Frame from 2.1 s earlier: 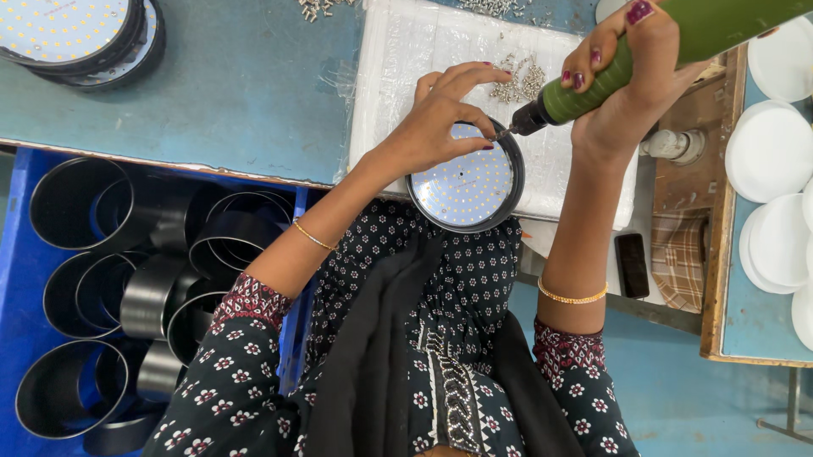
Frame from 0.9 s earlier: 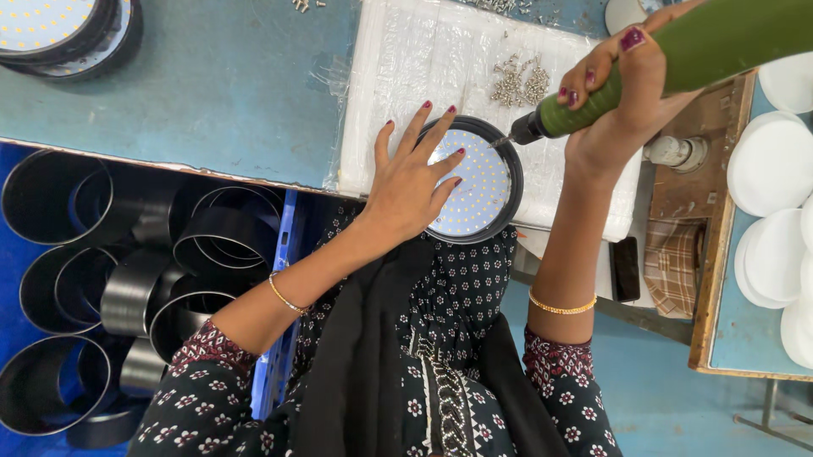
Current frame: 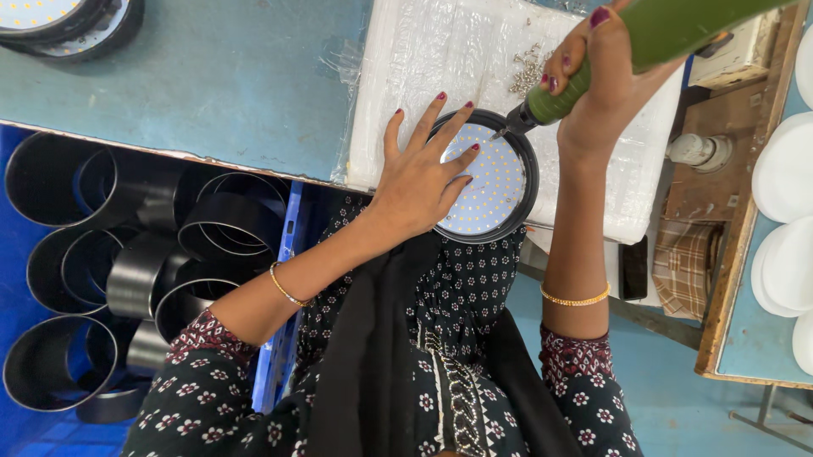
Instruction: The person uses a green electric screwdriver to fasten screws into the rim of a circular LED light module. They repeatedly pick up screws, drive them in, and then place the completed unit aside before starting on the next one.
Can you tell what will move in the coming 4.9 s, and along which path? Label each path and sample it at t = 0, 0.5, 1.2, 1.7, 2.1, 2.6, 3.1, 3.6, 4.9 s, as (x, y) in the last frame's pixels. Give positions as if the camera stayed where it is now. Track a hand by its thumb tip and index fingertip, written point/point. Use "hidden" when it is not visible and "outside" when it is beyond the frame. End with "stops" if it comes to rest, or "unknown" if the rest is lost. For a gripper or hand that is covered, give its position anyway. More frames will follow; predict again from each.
green electric screwdriver: (642, 41) (669, 16) (760, 41) (744, 46) (741, 43) (738, 37) (687, 38) (647, 23) outside
round black-rimmed LED module: (476, 176) (471, 158) (477, 122) (477, 122) (477, 122) (477, 122) (477, 122) (477, 122) (467, 131)
small silver screw: hidden hidden hidden hidden hidden (505, 93) (492, 114) (479, 99) hidden
left hand: (469, 184)/(474, 159) (460, 125)/(466, 89) (508, 36)/(508, 31) (511, 21)/(512, 18) (517, 16)/(512, 19) (502, 89)/(514, 81) (488, 118)/(523, 71) (475, 104)/(500, 44) (419, 99)/(418, 70)
right hand: (603, 16)/(614, 23) outside (709, 25)/(708, 28) (703, 26)/(696, 37) (694, 28)/(693, 30) (717, 13)/(705, 22) outside/(667, 32) outside outside

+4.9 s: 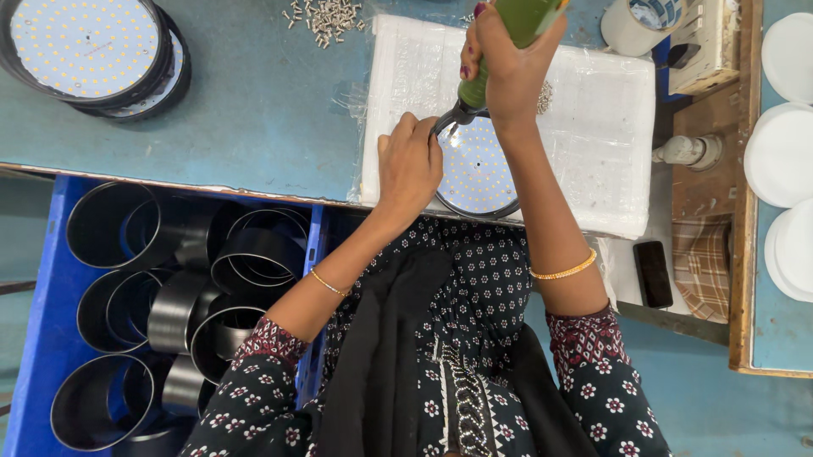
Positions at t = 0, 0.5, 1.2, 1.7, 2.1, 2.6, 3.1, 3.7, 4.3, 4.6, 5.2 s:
green electric screwdriver: (508, 32) (505, 24) (510, 35) (499, 32) (505, 33) (592, 27) (719, 68) (667, 62) (675, 75) (671, 80) (676, 71)
round black-rimmed LED module: (481, 163) (480, 160) (483, 162) (479, 169) (477, 166) (470, 172) (473, 181) (478, 195) stops
left hand: (434, 138)/(431, 113) (433, 138)/(438, 119) (434, 140)/(439, 121) (432, 144)/(437, 122) (429, 139)/(434, 121) (452, 121)/(461, 113) (491, 134)/(493, 127) (482, 142)/(498, 133) stops
right hand: (484, 12)/(493, 13) (476, 9)/(483, 15) (476, 23)/(489, 34) (473, 16)/(485, 14) (473, 13)/(485, 20) (643, 17)/(574, 2) (779, 101)/(679, 47) (718, 90)/(621, 60) (730, 106)/(631, 71) (715, 120)/(620, 77) (731, 99)/(625, 75)

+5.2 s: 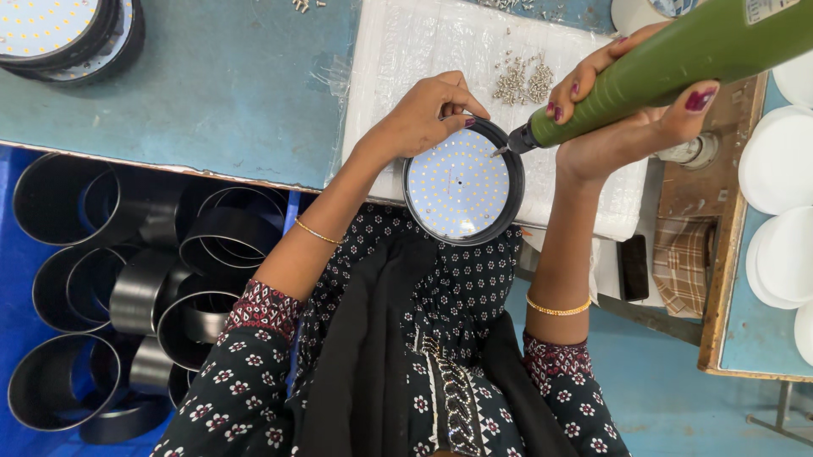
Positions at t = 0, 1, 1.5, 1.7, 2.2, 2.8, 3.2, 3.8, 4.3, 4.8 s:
green electric screwdriver: (667, 66) (646, 78) (683, 126) (678, 162) (674, 179) (671, 240) (669, 229) (601, 50) (598, 46) (592, 53)
round black-rimmed LED module: (462, 180) (460, 187) (467, 173) (470, 176) (471, 179) (470, 186) (472, 184) (477, 174) stops
left hand: (472, 126)/(487, 117) (469, 133)/(483, 123) (473, 119)/(485, 110) (475, 119)/(486, 110) (476, 121)/(487, 113) (479, 126)/(488, 120) (478, 124)/(490, 118) (476, 111)/(485, 104) (477, 109)/(486, 106) (470, 108)/(481, 108)
right hand: (717, 103)/(615, 65) (701, 106)/(601, 71) (771, 159)/(652, 110) (739, 208)/(638, 149) (748, 226)/(644, 159) (698, 293)/(630, 193) (691, 280)/(618, 189) (630, 78)/(556, 29) (644, 82)/(553, 39) (625, 93)/(535, 51)

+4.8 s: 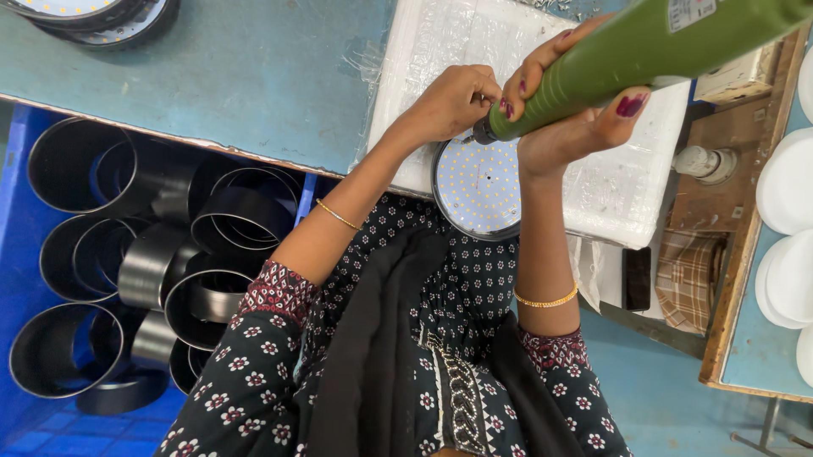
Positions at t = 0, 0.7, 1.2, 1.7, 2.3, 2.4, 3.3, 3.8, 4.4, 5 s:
green electric screwdriver: (622, 57) (632, 59) (677, 172) (646, 177) (645, 154) (643, 155) (647, 172) (621, 196) (810, 120) outside
round black-rimmed LED module: (489, 176) (492, 174) (492, 175) (492, 174) (496, 163) (497, 163) (500, 163) (485, 160) (439, 76) outside
left hand: (487, 107)/(499, 107) (494, 111)/(502, 107) (471, 129)/(472, 112) (458, 130)/(473, 109) (465, 120)/(479, 101) (466, 120)/(478, 102) (468, 120)/(481, 101) (455, 117)/(465, 101) (371, 50)/(376, 28) outside
right hand: (653, 99)/(563, 52) (666, 91)/(574, 48) (695, 223)/(587, 151) (671, 222)/(565, 151) (676, 202)/(579, 132) (676, 205)/(578, 133) (681, 220)/(594, 146) (495, 159)/(526, 154) (741, 97)/(763, 79) (711, 279)/(716, 241)

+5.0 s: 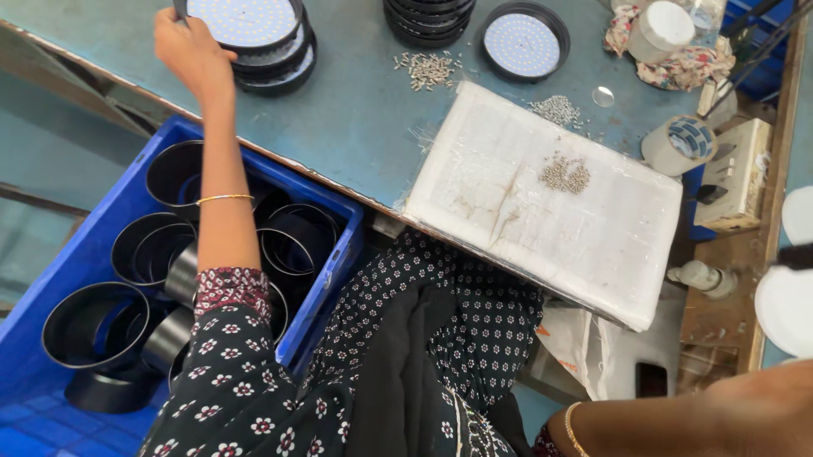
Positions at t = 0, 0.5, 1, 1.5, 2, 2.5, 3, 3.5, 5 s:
green electric screwdriver: (798, 256) (757, 244) (720, 234) (688, 224) stops
round black-rimmed LED module: (241, 15) (246, 33) stops
round black-rimmed LED module: (523, 42) (516, 61) (511, 76) (496, 105) (489, 233) (489, 249) stops
left hand: (190, 9)/(185, 1) (371, 57)/(351, 57) (506, 51)/(508, 70) (440, 107)/(451, 73) (434, 225)/(454, 186) (436, 230)/(454, 196) (471, 300)/(493, 224) (453, 297)/(500, 235) (427, 277)/(505, 262)
right hand: (725, 384)/(726, 343) outside outside outside (543, 238)/(543, 227) (533, 268)/(532, 264) stops

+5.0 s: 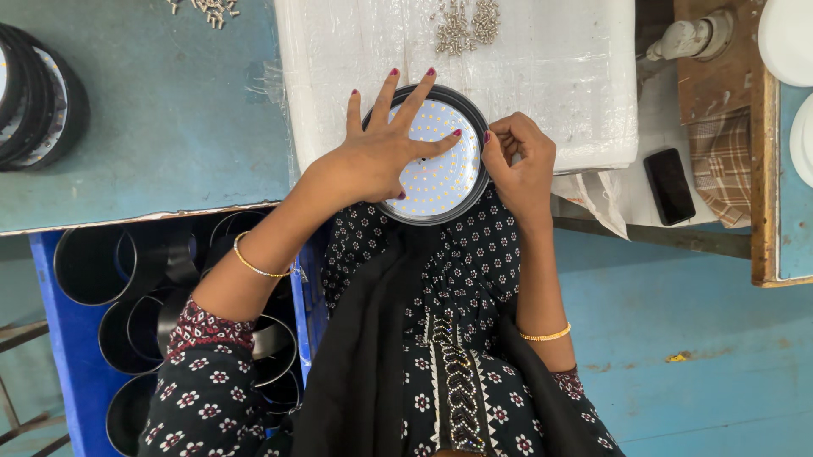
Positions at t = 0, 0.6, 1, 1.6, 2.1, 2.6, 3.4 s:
round black-rimmed LED module: (426, 155) (426, 155) (424, 155) (418, 139) stops
left hand: (392, 205)/(459, 145) (371, 175)/(462, 153) (405, 211)/(439, 125) (429, 198)/(432, 114) (415, 200)/(433, 122) (404, 201)/(437, 129) (406, 196)/(430, 123)
right hand: (487, 134)/(488, 139) (488, 138)/(491, 144) (471, 167)/(487, 146) (467, 107)/(453, 78) stops

